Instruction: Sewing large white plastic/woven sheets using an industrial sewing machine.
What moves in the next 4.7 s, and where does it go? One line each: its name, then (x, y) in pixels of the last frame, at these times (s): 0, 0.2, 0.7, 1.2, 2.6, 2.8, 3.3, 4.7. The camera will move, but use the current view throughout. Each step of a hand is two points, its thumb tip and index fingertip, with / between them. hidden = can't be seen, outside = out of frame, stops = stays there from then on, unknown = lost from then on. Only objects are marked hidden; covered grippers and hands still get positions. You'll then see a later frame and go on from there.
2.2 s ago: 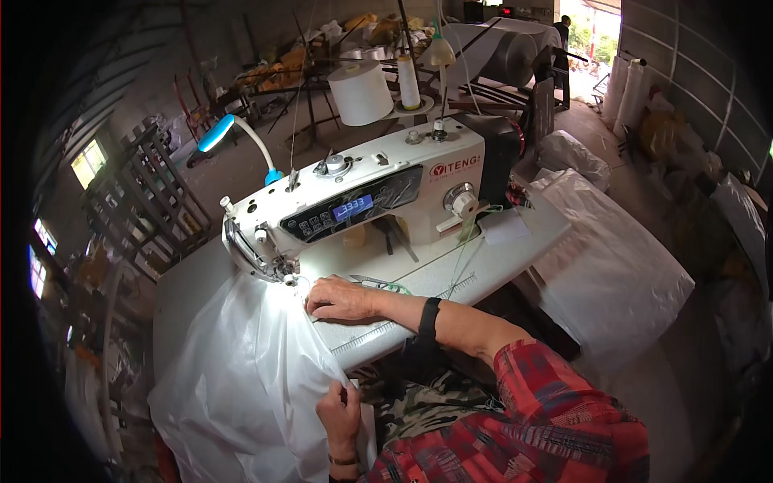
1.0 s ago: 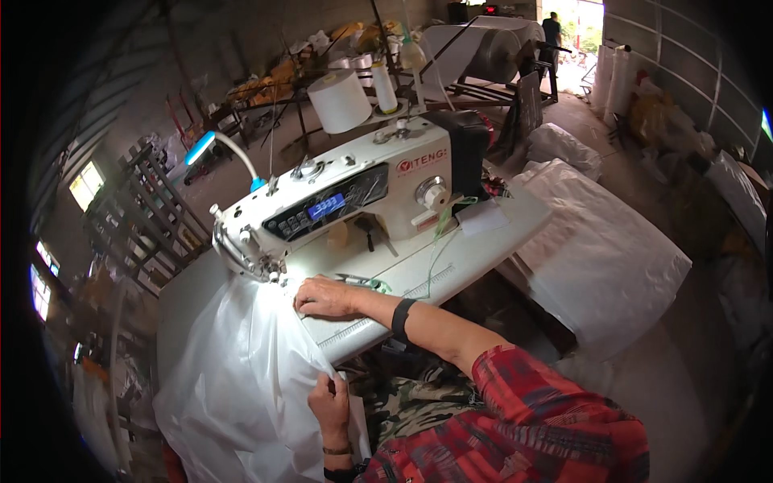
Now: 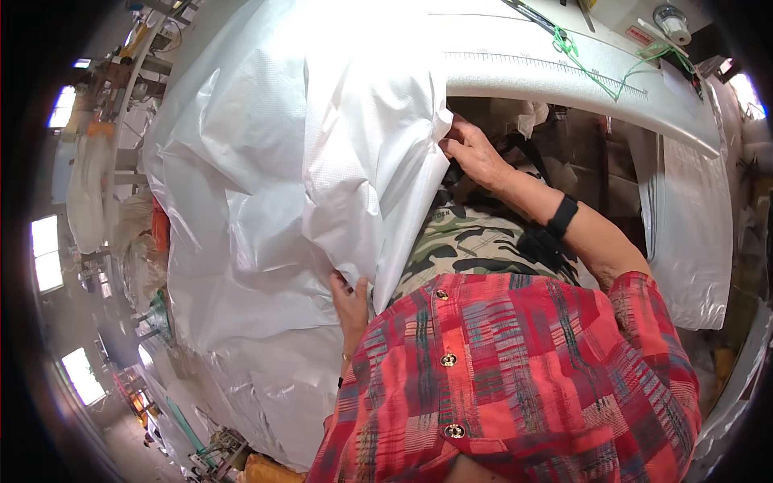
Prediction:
large white woven plastic sheet: (302, 181) (303, 177) (289, 199) (303, 188) (299, 181) (305, 181) (303, 192) (305, 194)
left hand: (361, 274)/(341, 267) (343, 281)/(342, 274) (164, 299)/(160, 292) (381, 257)/(378, 242) (355, 272)/(353, 257) (379, 263)/(378, 241) (344, 257)/(331, 241) (345, 214)/(337, 195)
right hand: (438, 142)/(427, 124) (414, 157)/(400, 143) (412, 261)/(384, 250) (471, 228)/(453, 225) (483, 172)/(486, 153) (433, 211)/(421, 204) (355, 206)/(365, 210) (364, 207)/(375, 217)

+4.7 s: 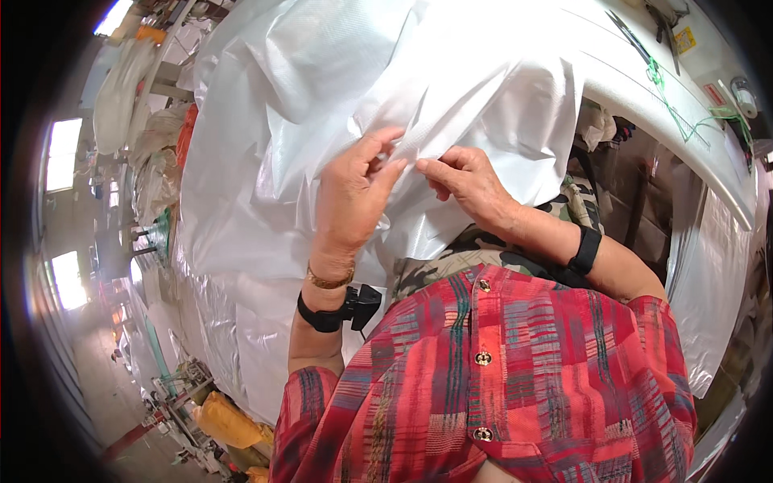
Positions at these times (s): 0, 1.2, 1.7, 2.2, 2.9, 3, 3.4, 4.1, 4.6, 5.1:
large white woven plastic sheet: (362, 133) (362, 133) (375, 108) (371, 122) (366, 133) (367, 129) (363, 133) (360, 146) (366, 139) (366, 156)
left hand: (401, 165)/(398, 144) (406, 164)/(403, 170) (360, 112)/(354, 120) (454, 216)/(453, 214) (457, 193)/(459, 195) (466, 200)/(462, 198) (457, 187)/(456, 198) (442, 181)/(444, 181) (453, 189)/(455, 188) (469, 200)/(466, 196)
right hand: (421, 164)/(427, 179) (427, 214)/(422, 196) (443, 123)/(437, 120) (479, 245)/(474, 251) (445, 275)/(461, 271) (446, 274)/(462, 269) (489, 186)/(494, 193) (479, 192)/(474, 216) (464, 188)/(474, 193) (571, 142)/(589, 126)

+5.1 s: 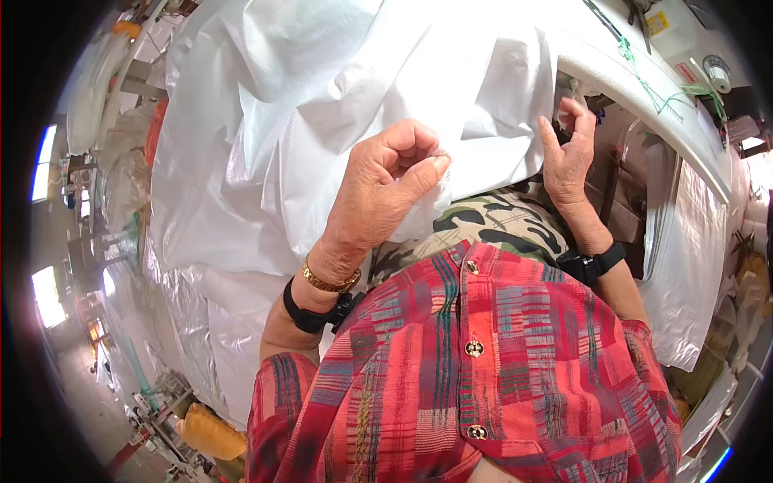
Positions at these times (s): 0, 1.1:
left hand: (446, 164)/(443, 161) (492, 177)/(487, 180)
right hand: (546, 117)/(565, 102) (490, 227)/(502, 219)

